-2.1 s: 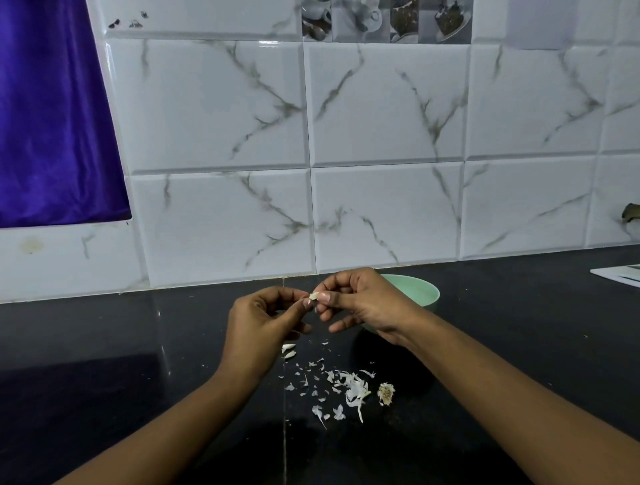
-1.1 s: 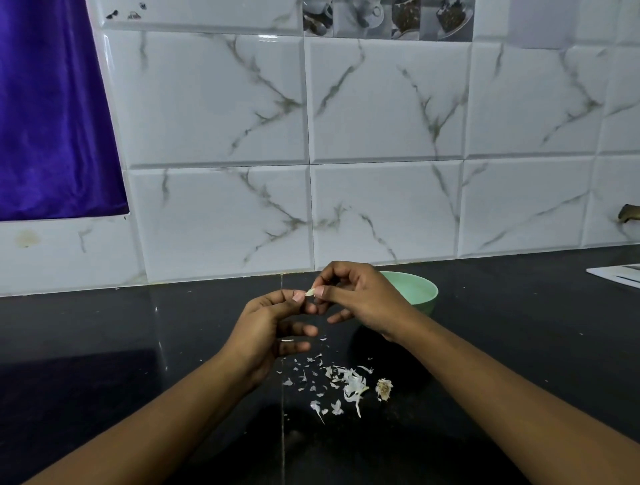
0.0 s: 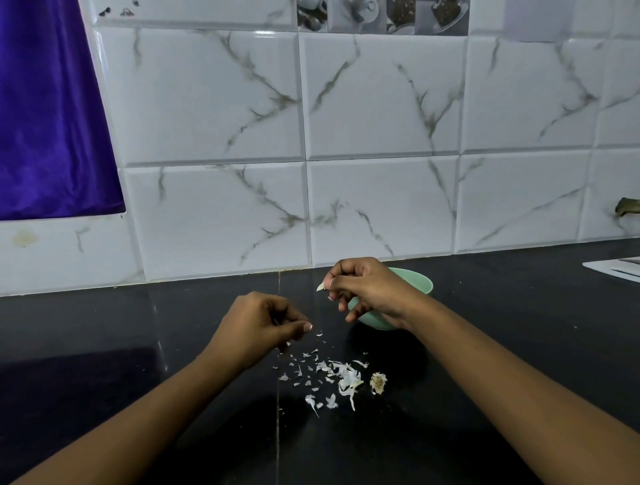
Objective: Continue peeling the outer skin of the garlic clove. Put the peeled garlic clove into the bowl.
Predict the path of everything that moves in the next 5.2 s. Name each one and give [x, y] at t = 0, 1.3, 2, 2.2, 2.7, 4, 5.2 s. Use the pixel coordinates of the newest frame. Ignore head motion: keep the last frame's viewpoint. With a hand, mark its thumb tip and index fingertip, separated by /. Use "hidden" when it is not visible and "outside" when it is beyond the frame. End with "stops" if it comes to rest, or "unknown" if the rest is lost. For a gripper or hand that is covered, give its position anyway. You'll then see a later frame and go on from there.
small white garlic clove: [321, 287] [303, 297] [304, 306] [323, 283] [321, 287] [373, 260] hidden
left hand: [315, 324]/[304, 331] [296, 296]/[299, 303] [302, 302]/[303, 312] [289, 293]/[294, 306] [291, 291]/[293, 314] [294, 300]/[298, 315] [283, 303]/[270, 326]
right hand: [324, 284]/[324, 287] [322, 314]/[319, 303] [304, 303]/[300, 311] [319, 276]/[327, 297] [315, 279]/[319, 299] [376, 262]/[367, 252] [302, 318]/[304, 319]

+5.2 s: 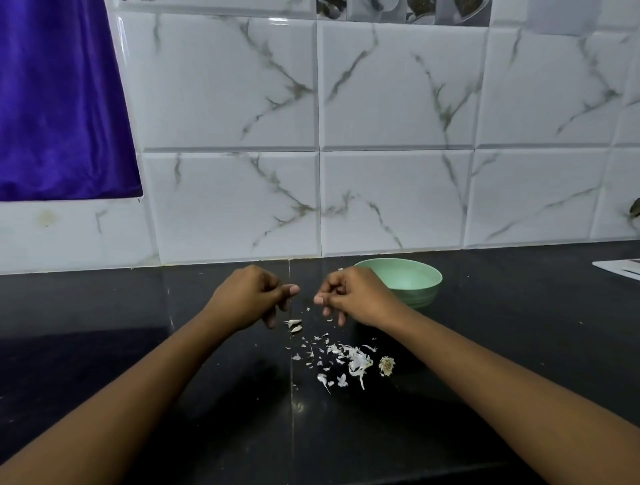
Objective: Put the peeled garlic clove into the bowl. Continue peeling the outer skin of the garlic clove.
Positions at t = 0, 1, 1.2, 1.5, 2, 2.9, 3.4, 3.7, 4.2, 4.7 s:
slender white garlic clove: [296, 329] [307, 310] [311, 305] [313, 298] [316, 298] [317, 288] stops
left hand: [298, 287]/[285, 309] [313, 313]/[307, 318] [309, 307]/[307, 311] [305, 299]/[309, 303] [310, 297]/[312, 302] [310, 288]/[315, 295] stops
right hand: [315, 303]/[316, 304] [312, 307]/[310, 307] [311, 296]/[315, 305] [321, 303]/[327, 303] [322, 299]/[322, 303] [319, 290]/[319, 294] [318, 292]/[320, 294] [322, 301]/[323, 308] [330, 307]/[338, 299] [326, 289]/[324, 293]

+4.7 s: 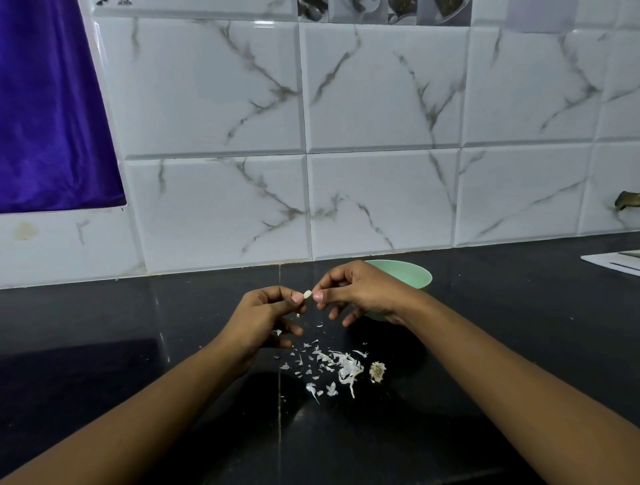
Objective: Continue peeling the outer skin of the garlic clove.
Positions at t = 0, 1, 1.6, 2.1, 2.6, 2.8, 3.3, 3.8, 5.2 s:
slender white garlic clove: [307, 294] [307, 298] [312, 293] [311, 296] [309, 294] [309, 294] [307, 290] [318, 283] [310, 296]
left hand: [302, 294]/[306, 302] [307, 296]/[304, 304] [303, 294]/[306, 299] [306, 296]/[304, 300] [304, 294]/[304, 296] [305, 294]/[303, 295] [298, 291]/[302, 301] [311, 295]/[305, 331] [309, 294]/[302, 304]
right hand: [313, 295]/[312, 299] [304, 299]/[312, 302] [316, 286]/[312, 292] [324, 292]/[319, 297] [327, 292]/[321, 289] [313, 296]/[310, 293] [308, 288]/[308, 288] [321, 283]/[321, 288] [306, 306]/[302, 293]

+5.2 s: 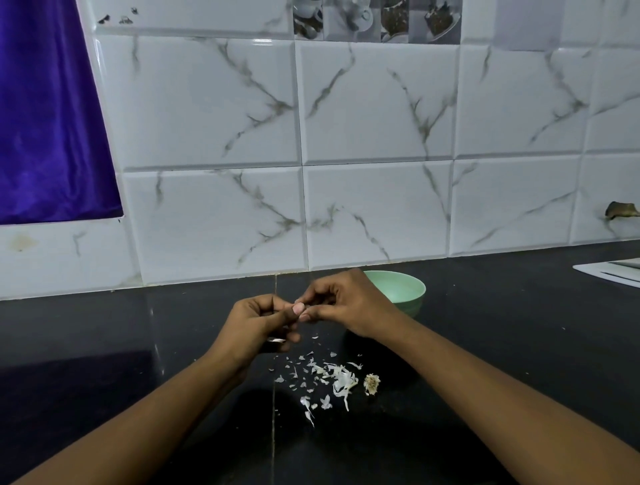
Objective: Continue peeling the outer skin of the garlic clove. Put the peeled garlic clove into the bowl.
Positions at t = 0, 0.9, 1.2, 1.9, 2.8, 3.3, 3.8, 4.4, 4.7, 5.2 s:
slender white garlic clove: [304, 308] [307, 300] [315, 298] [325, 290] hidden hidden hidden hidden hidden hidden
curved white garlic clove: [276, 340] [276, 340] [276, 340] [276, 340] [276, 340] [276, 340] [279, 343] [274, 331] [272, 327] [270, 324]
left hand: [304, 306]/[296, 316] [286, 297]/[291, 308] [284, 298]/[291, 306] [285, 300]/[289, 307] [283, 306]/[294, 305] [270, 307]/[274, 310] [277, 341]/[281, 336] [271, 341]/[271, 335] [269, 337]/[270, 329] [268, 333]/[270, 323]
right hand: [300, 318]/[297, 306] [303, 300]/[308, 305] [310, 291]/[306, 301] [323, 288]/[312, 288] [317, 309]/[307, 305] [312, 329]/[292, 310] [326, 317]/[304, 321] [303, 336]/[285, 323] [314, 319]/[296, 317] [304, 328]/[284, 341]

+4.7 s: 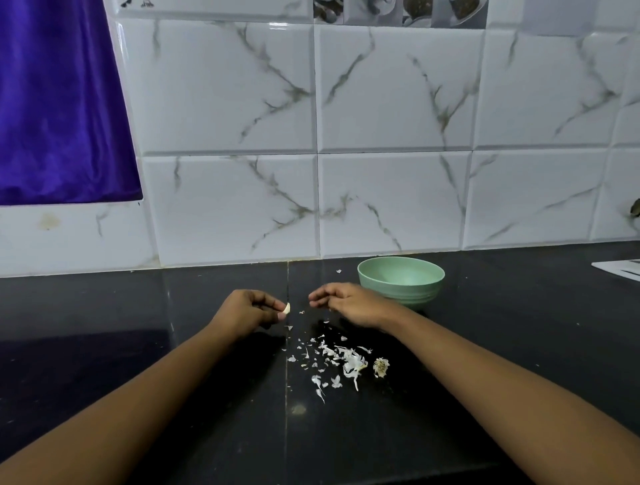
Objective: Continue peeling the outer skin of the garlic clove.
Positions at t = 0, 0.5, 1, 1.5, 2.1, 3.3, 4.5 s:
curved white garlic clove: [286, 309] [284, 306] [278, 298] [279, 297] [305, 306] hidden hidden
left hand: [282, 319]/[283, 311] [281, 315]/[283, 306] [277, 304]/[279, 294] [277, 302]/[280, 293] [299, 315]/[303, 303] [301, 306]/[302, 299] [301, 304]/[303, 298]
right hand: [326, 304]/[309, 301] [317, 312]/[296, 323] [314, 312]/[298, 311] [314, 291]/[298, 313] [334, 300]/[330, 306] [344, 319]/[340, 314] [328, 313]/[324, 311]

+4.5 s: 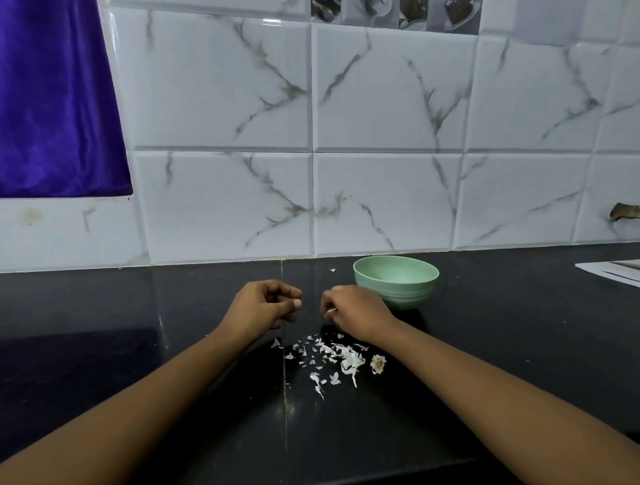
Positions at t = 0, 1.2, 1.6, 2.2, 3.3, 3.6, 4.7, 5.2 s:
curved white garlic clove: hidden [312, 282] [313, 286] [311, 284] [312, 297] [315, 299] [313, 288] [315, 291]
left hand: [299, 302]/[300, 296] [313, 289]/[314, 280] [315, 293]/[317, 285] [313, 291]/[311, 275] [314, 302]/[316, 275] [317, 304]/[316, 280] [317, 295]/[311, 290] [319, 297]/[315, 292]
right hand: [324, 311]/[321, 310] [311, 282]/[316, 284] [314, 281]/[314, 288] [314, 281]/[315, 280] [325, 306]/[320, 289] [313, 280]/[313, 284] [317, 291]/[316, 294] [317, 292]/[319, 294]

